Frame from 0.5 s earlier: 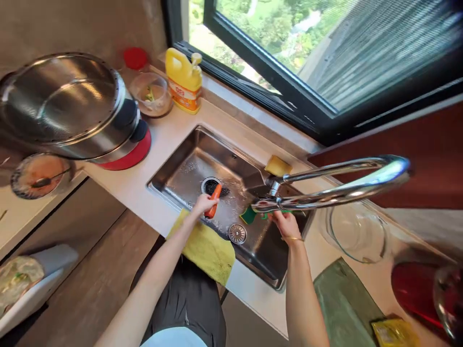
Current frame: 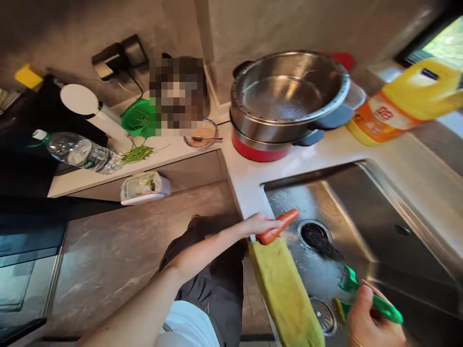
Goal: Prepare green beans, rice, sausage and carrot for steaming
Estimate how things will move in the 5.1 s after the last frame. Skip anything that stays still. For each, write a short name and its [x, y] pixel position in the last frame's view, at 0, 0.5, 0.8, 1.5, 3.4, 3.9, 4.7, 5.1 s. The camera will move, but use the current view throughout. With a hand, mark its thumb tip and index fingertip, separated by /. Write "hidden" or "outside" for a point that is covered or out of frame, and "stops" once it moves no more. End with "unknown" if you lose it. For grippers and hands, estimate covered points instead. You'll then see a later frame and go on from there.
orange carrot: [279, 227] [130, 180] [127, 175] [132, 172] [122, 175] stops
green vegetable peeler: [367, 295] [130, 170] [120, 161] [117, 162] hidden [123, 162] [139, 164] [134, 160]
left hand: [284, 225]/[280, 231] [129, 176]/[136, 178] [126, 174]/[129, 176] [129, 170]/[135, 172] [120, 173]/[123, 176] [124, 173]/[126, 177] stops
right hand: [358, 284]/[359, 280] [138, 170]/[146, 176] [128, 164]/[133, 169] [121, 165]/[128, 169] unknown

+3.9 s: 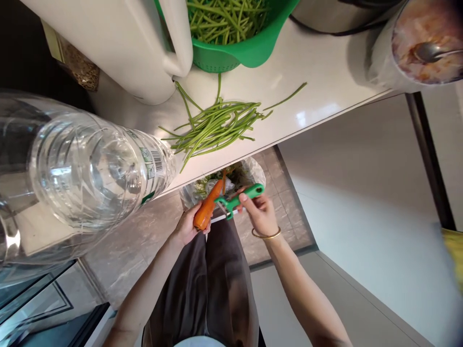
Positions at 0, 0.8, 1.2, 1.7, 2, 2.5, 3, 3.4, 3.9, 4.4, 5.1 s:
green vegetable peeler: [239, 200] [240, 176] [249, 179] [218, 210] [227, 195] [242, 183] [219, 212] [241, 177] [240, 194] [218, 208] [247, 181]
left hand: [203, 201]/[211, 209] [201, 208]/[212, 213] [198, 198]/[209, 205] [210, 201]/[217, 201] [204, 205]/[213, 210] [199, 202]/[208, 207] [213, 203]/[220, 199] [201, 205]/[212, 207] [203, 198]/[212, 201] [211, 199]/[218, 192] [200, 200]/[209, 196]
right hand: [239, 194]/[238, 196] [236, 178]/[235, 176] [246, 186]/[244, 178] [218, 206]/[218, 208] [229, 188]/[229, 193] [239, 183]/[238, 180] [220, 205]/[219, 208] [237, 178]/[236, 177] [243, 190]/[239, 189] [221, 201]/[220, 203] [246, 184]/[244, 179]

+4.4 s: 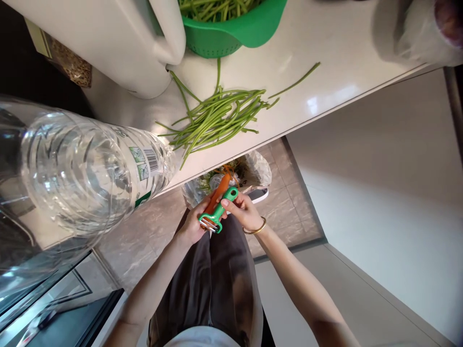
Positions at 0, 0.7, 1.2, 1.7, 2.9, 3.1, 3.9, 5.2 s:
orange carrot: [216, 198] [205, 205] [216, 201] [207, 210] [206, 206] [211, 205] [204, 209] [211, 205]
green vegetable peeler: [219, 210] [251, 180] [218, 212] [244, 175] [236, 199] [220, 212] [241, 176] [216, 211]
left hand: [212, 200]/[220, 192] [202, 201]/[212, 196] [211, 203]/[221, 199] [201, 206]/[213, 203] [202, 200]/[211, 205] [208, 202]/[217, 204] [200, 204]/[210, 207] [207, 203]/[214, 207]
right hand: [222, 203]/[221, 204] [249, 184]/[248, 178] [222, 204]/[218, 206] [244, 178]/[239, 172] [239, 191]/[236, 197] [223, 206]/[224, 209] [239, 185]/[230, 180] [219, 198]/[221, 202]

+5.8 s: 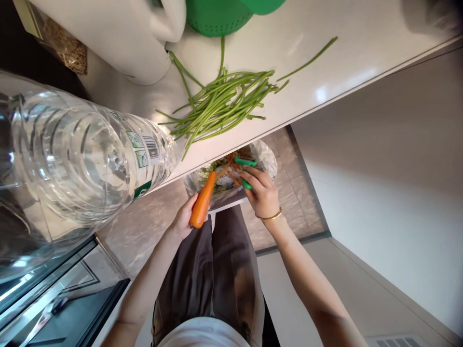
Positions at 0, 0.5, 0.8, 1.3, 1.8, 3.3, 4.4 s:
orange carrot: [203, 200] [210, 197] [213, 196] [207, 209] [207, 202] [213, 200] [207, 202]
green vegetable peeler: [245, 172] [219, 209] [218, 208] [241, 171] [250, 192] [229, 207] [241, 175]
left hand: [200, 192]/[210, 195] [209, 195]/[216, 200] [211, 196]/[219, 197] [203, 199]/[214, 204] [203, 196]/[212, 203] [209, 194]/[216, 199] [204, 196]/[212, 193]
right hand: [244, 183]/[239, 174] [225, 197]/[222, 199] [224, 198]/[221, 198] [239, 173]/[238, 169] [256, 191]/[253, 187] [239, 189]/[234, 193] [241, 189]/[237, 180]

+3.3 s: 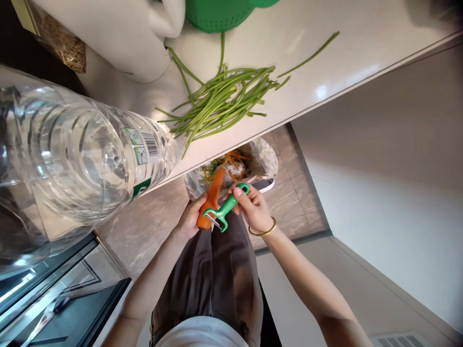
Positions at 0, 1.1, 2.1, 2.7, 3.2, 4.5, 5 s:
orange carrot: [211, 199] [206, 201] [212, 209] [202, 204] [213, 199] [209, 215] [209, 207]
green vegetable peeler: [227, 205] [239, 174] [226, 200] [242, 171] [216, 212] [258, 169] [269, 175]
left hand: [208, 192]/[214, 197] [202, 195]/[211, 191] [211, 200]/[219, 200] [199, 194]/[210, 203] [207, 196]/[214, 202] [201, 213]/[214, 213] [217, 217]/[215, 203]
right hand: [237, 187]/[232, 192] [239, 187]/[236, 179] [234, 184]/[231, 189] [242, 183]/[241, 177] [224, 191]/[221, 197] [263, 161]/[265, 164] [276, 171]/[279, 169]

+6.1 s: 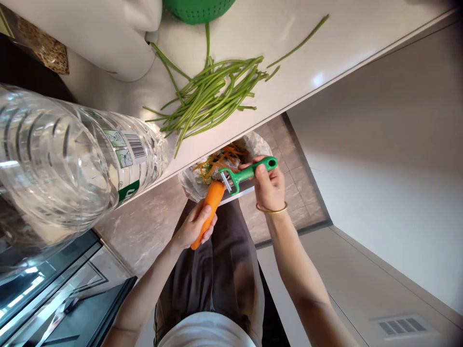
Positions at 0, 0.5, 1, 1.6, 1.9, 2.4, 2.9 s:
orange carrot: [208, 212] [196, 215] [198, 215] [201, 212] [198, 212] [199, 216] [195, 225]
green vegetable peeler: [247, 173] [243, 164] [242, 163] [238, 164] [231, 175] [230, 174] [237, 169]
left hand: [210, 206]/[216, 207] [197, 205]/[208, 207] [198, 202]/[208, 215] [200, 200]/[213, 205] [198, 198]/[211, 207] [194, 201]/[201, 219] [190, 213]/[198, 230]
right hand: [257, 167]/[252, 161] [243, 158]/[244, 153] [242, 156]/[244, 153] [238, 163]/[240, 157] [235, 168]/[234, 163] [238, 165]/[236, 162] [243, 163]/[242, 160]

